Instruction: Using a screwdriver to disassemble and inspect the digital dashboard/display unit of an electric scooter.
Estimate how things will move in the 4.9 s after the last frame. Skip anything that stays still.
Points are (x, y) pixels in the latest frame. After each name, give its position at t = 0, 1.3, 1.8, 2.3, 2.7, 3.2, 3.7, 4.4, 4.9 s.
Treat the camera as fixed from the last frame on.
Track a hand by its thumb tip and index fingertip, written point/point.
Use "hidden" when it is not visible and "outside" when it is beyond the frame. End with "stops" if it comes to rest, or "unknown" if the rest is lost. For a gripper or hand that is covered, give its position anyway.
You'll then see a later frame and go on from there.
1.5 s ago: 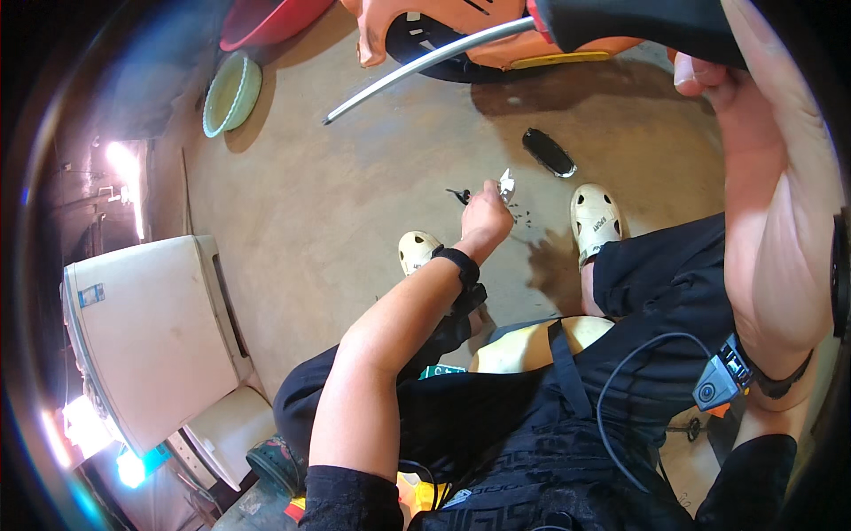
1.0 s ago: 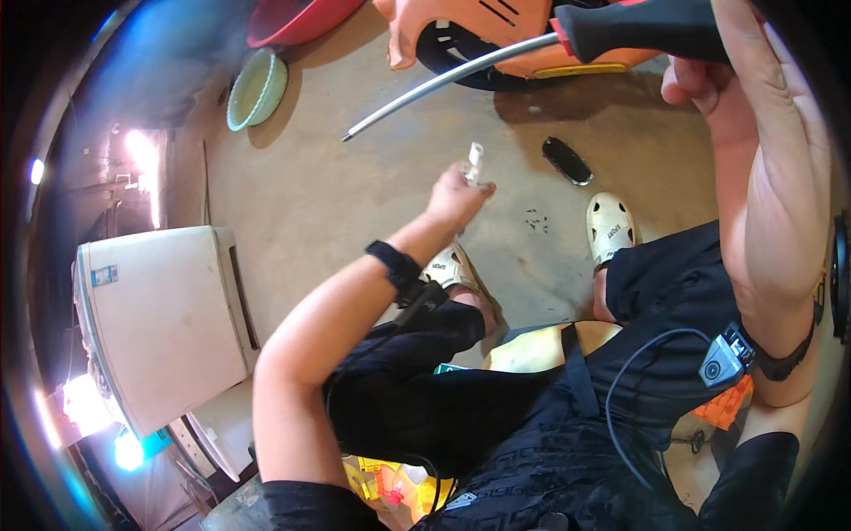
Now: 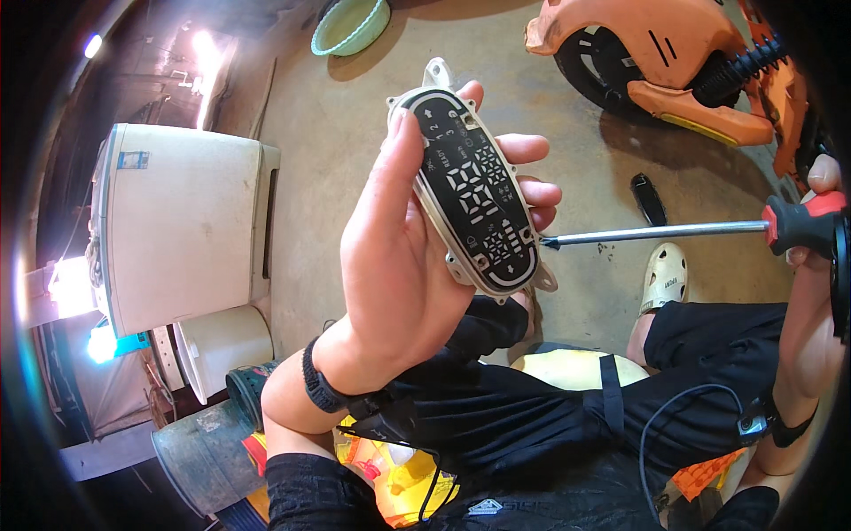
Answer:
scooter digital display unit: (469, 190) (459, 177) (447, 176) (441, 178) (455, 186) (473, 190) stops
red and black screwdriver: hidden (715, 219) (695, 224) (690, 228) (687, 248) (697, 262) (697, 264) (688, 256) (693, 251)
left hand: (372, 122)/(478, 98) (374, 123)/(451, 84) (369, 127)/(434, 82) (359, 127)/(431, 80) (391, 125)/(455, 96) (423, 125)/(484, 111) (430, 121)/(484, 111) (441, 117)/(495, 111) (424, 122)/(479, 113)

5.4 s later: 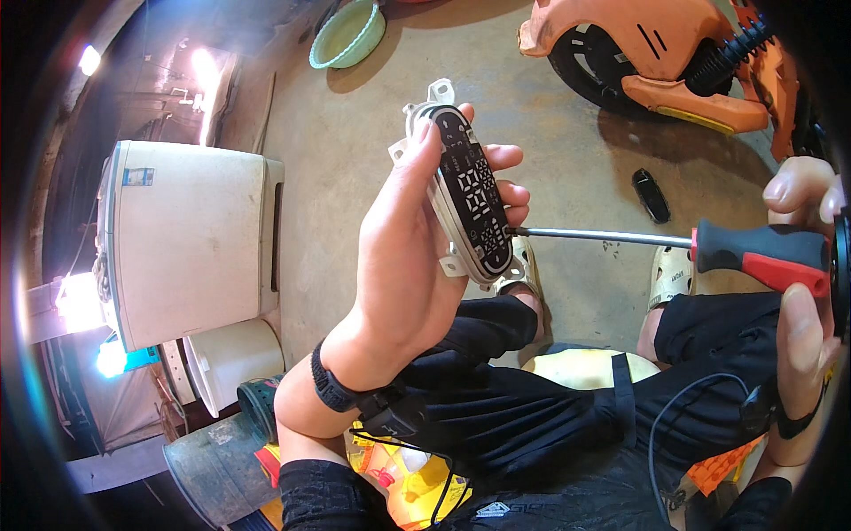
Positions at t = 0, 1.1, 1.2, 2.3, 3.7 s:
red and black screwdriver: (689, 243) (689, 247) (688, 248) hidden (690, 222)
left hand: (413, 129)/(475, 117) (497, 194)/(472, 127) (498, 193)/(472, 127) (495, 175)/(473, 119) (495, 176)/(478, 119)
right hand: (803, 340)/(819, 166) (807, 332)/(811, 150) (803, 319)/(809, 147) unknown

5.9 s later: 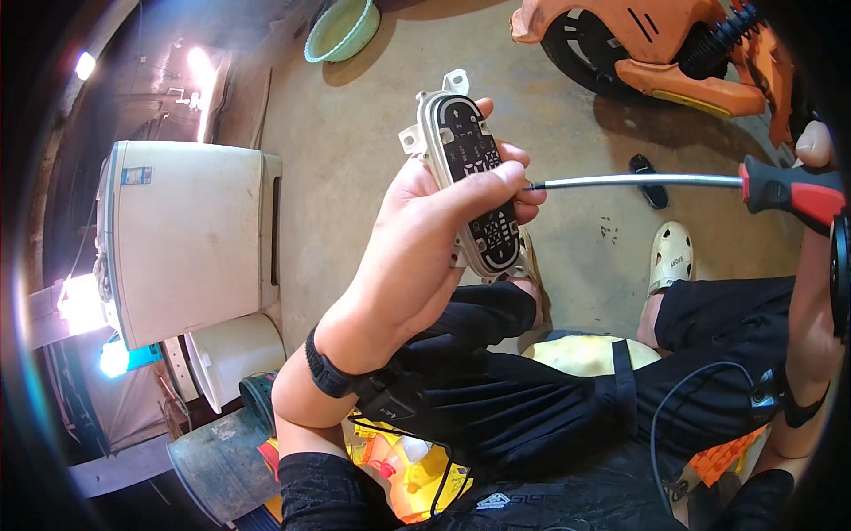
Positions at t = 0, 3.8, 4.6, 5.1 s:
scooter digital display unit: (471, 173) (451, 98) (363, 147) (320, 157)
red and black screwdriver: hidden (739, 116) (573, 181) (534, 230)
left hand: (502, 164)/(481, 113) (461, 53)/(459, 54) (335, 191)/(322, 158) (313, 236)/(306, 211)

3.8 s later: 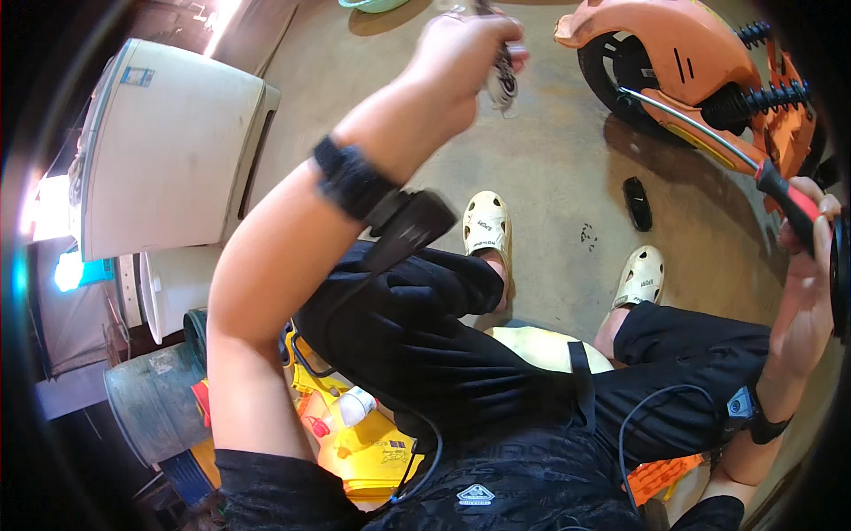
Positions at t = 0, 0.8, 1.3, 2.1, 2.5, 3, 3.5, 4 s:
scooter digital display unit: (500, 69) (428, 72) (392, 61) (385, 78) (363, 87) (350, 25) (378, 14) (368, 43)
red and black screwdriver: (751, 166) (577, 183) (526, 219) (519, 216) (518, 204) (541, 204) (566, 203) (531, 325)
left hand: (525, 34)/(521, 35) (382, 105)/(373, 73) (340, 143)/(338, 120) (339, 133)/(343, 121) (338, 120)/(343, 115) (364, 15)/outside (399, 1)/outside (388, 19)/(389, 5)
right hand: (821, 223)/(814, 192) (577, 219)/(579, 197) (522, 222)/(523, 206) (520, 221)/(521, 203) (531, 221)/(534, 206) (532, 228)/(534, 214) (550, 204)/(555, 190) (573, 371)/(683, 302)

